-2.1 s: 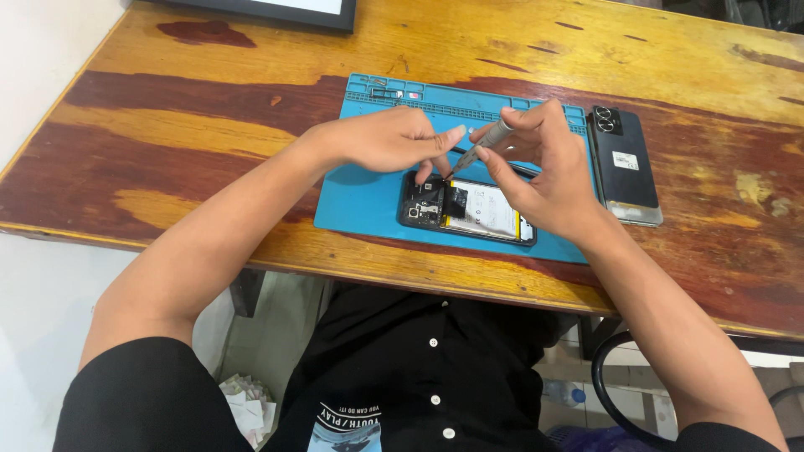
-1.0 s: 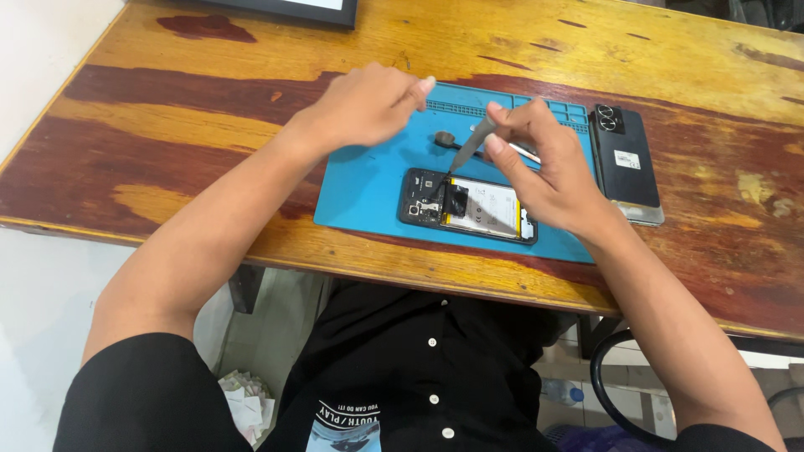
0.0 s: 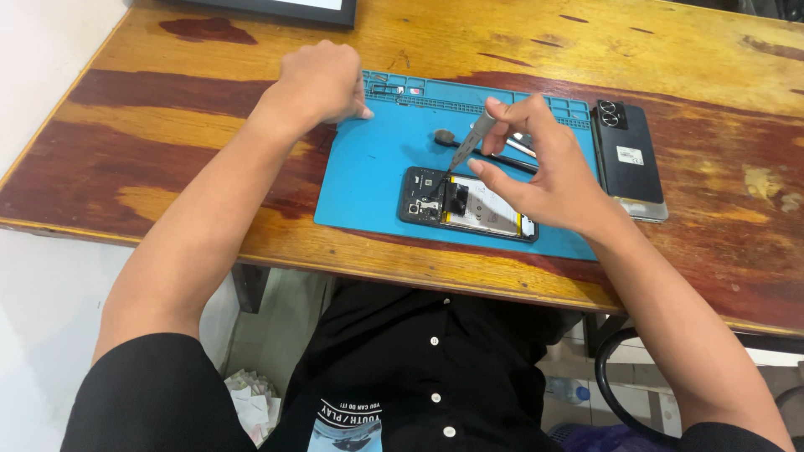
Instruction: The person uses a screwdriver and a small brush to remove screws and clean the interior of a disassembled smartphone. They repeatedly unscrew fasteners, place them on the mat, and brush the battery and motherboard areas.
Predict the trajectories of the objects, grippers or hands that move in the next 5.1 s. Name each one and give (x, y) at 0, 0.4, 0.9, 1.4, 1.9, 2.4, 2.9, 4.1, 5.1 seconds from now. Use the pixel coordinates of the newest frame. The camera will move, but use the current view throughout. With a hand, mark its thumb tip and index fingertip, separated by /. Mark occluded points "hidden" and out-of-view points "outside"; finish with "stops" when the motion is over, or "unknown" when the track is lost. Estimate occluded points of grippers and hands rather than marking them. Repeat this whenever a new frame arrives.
gray precision screwdriver: (472, 138) (476, 135) (476, 137) (476, 136) (480, 145) (473, 147) (479, 137) (512, 112) (524, 112)
left hand: (364, 119)/(353, 105) (366, 114)/(357, 110) (362, 115)/(356, 103) (367, 116)/(354, 99) (386, 128)/(371, 129) (410, 143)/(381, 142) (436, 112)/(424, 122) (459, 115)/(441, 145) (459, 122)/(444, 145)
right hand: (472, 165)/(483, 104) (475, 162)/(491, 107) (476, 159)/(490, 101) (477, 153)/(498, 108) (472, 147)/(505, 119) (464, 152)/(491, 124) (477, 143)/(502, 113) (510, 121)/(553, 104) (523, 123)/(573, 105)

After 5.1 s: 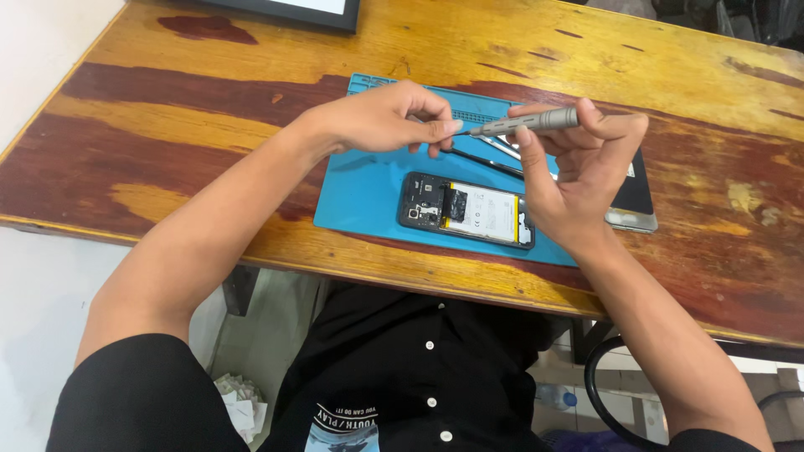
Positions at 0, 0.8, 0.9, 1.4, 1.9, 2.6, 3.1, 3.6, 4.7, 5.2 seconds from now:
gray precision screwdriver: (525, 123) (529, 124) (530, 123) (531, 121) (530, 122) (462, 146) (452, 150) (449, 151) (436, 149) (437, 149)
left hand: (460, 130)/(444, 153) (464, 116)/(449, 148) (465, 116)/(449, 149) (466, 117)/(451, 149) (462, 115)/(451, 141) (442, 117)/(420, 170) (442, 123)/(414, 175) (443, 124)/(414, 175) (364, 112)/(357, 99) (364, 111)/(357, 102)
right hand: (523, 133)/(573, 117) (527, 133)/(582, 118) (526, 132)/(581, 117) (529, 130)/(583, 122) (530, 132)/(582, 120) (465, 153)/(493, 121) (453, 157)/(476, 126) (448, 160)/(469, 130) (436, 188)/(444, 118) (438, 185)/(446, 123)

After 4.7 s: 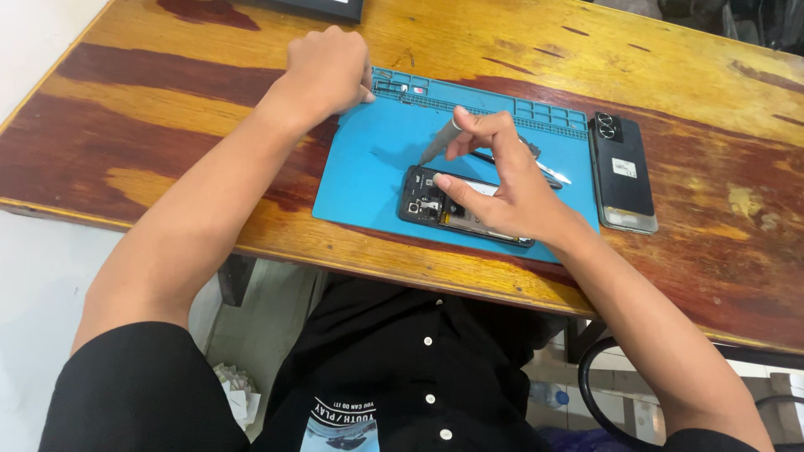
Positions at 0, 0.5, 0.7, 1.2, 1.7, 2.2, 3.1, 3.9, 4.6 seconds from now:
gray precision screwdriver: (441, 142) (443, 141) (442, 143) (446, 144) (445, 127) (433, 147) (533, 90) stops
left hand: (367, 102)/(360, 87) (367, 101)/(360, 91) (368, 100)/(358, 91) (372, 102)/(358, 88) (372, 107)/(359, 88) (382, 107)/(372, 111) (452, 81)/(442, 96) (474, 96)/(466, 126) (474, 99)/(466, 128)
right hand: (439, 182)/(452, 110) (441, 178)/(453, 116) (441, 177)/(455, 110) (444, 155)/(461, 122) (436, 137)/(463, 103) (423, 163)/(440, 130) (520, 98)/(576, 75) stops

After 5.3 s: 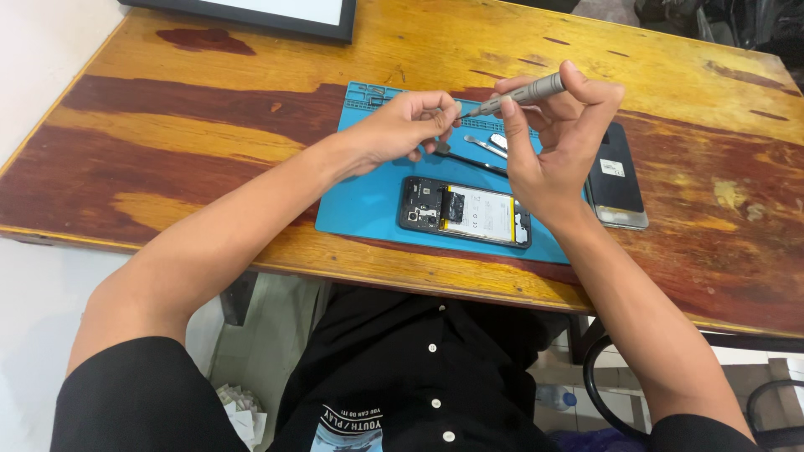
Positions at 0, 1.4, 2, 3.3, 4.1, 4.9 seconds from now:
gray precision screwdriver: (516, 97) (430, 167) (424, 174) (419, 179) (419, 177) (544, 61)
left hand: (459, 113)/(454, 133) (403, 215)/(393, 215) (363, 80)/(372, 82) (427, 133)/(423, 125) (432, 124)/(420, 120) (451, 112)/(445, 123)
right hand: (506, 106)/(556, 84) (425, 182)/(441, 134) (434, 191)/(434, 138) (426, 228)/(416, 155) (421, 197)/(415, 150) (541, 66)/(588, 40)

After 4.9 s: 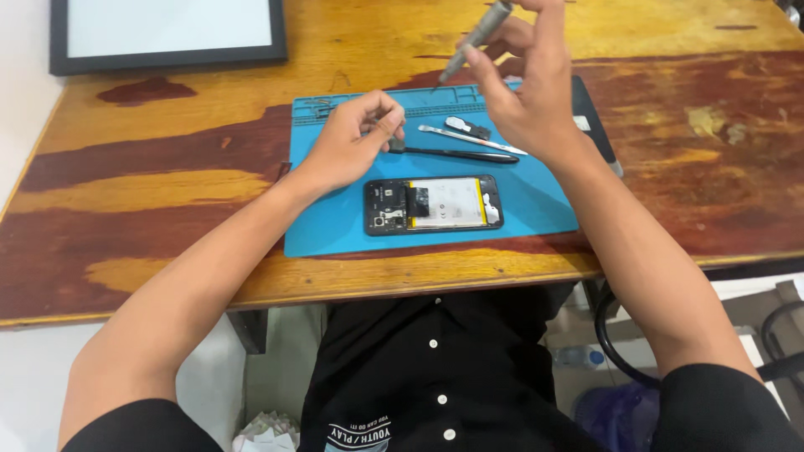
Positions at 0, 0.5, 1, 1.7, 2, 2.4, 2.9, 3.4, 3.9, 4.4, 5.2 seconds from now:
gray precision screwdriver: (472, 44) (432, 97) (436, 114) (443, 109) (445, 110) (449, 110) (464, 80) (457, 83) (428, 127) (462, 145) (494, 159)
left hand: (401, 114)/(399, 125) (392, 112)/(397, 125) (386, 101)/(391, 118) (387, 100)/(392, 119) (388, 102)/(391, 120) (393, 106)/(390, 117) (405, 119)/(399, 125) (432, 163)/(431, 154) (458, 233)/(457, 168) (478, 243)/(476, 187) (478, 245)/(484, 206)
right hand: (472, 49)/(509, 12) (432, 102)/(477, 99) (428, 120)/(426, 108) (435, 111)/(438, 102) (436, 114)/(438, 104) (440, 114)/(440, 104) (443, 88)/(481, 57) (435, 90)/(479, 43) (422, 147)/(417, 107) (445, 159)/(449, 122) (473, 165)/(504, 125)

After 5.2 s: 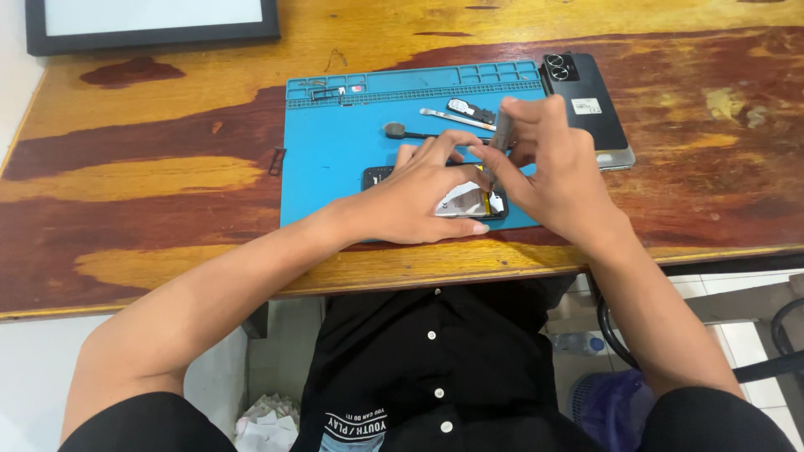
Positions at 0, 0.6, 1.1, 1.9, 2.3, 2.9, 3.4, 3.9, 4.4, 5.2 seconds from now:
gray precision screwdriver: (500, 144) (512, 147) (509, 154) (499, 153) (507, 156) (500, 163) (504, 154) (520, 142) (502, 152) (504, 158)
left hand: (480, 237)/(487, 194) (478, 230)/(487, 196) (476, 231)/(490, 189) (477, 232)/(487, 191) (474, 233)/(486, 194) (475, 233)/(489, 194) (475, 232)/(486, 193) (475, 233)/(485, 179) (476, 232)/(485, 178) (474, 232)/(484, 193)
right hand: (477, 151)/(512, 107) (495, 151)/(537, 111) (497, 164)/(529, 131) (499, 158)/(525, 145) (489, 163)/(530, 137) (496, 171)/(517, 147) (493, 156)/(527, 134) (501, 145)/(544, 119) (485, 171)/(521, 129) (505, 155)/(530, 130)

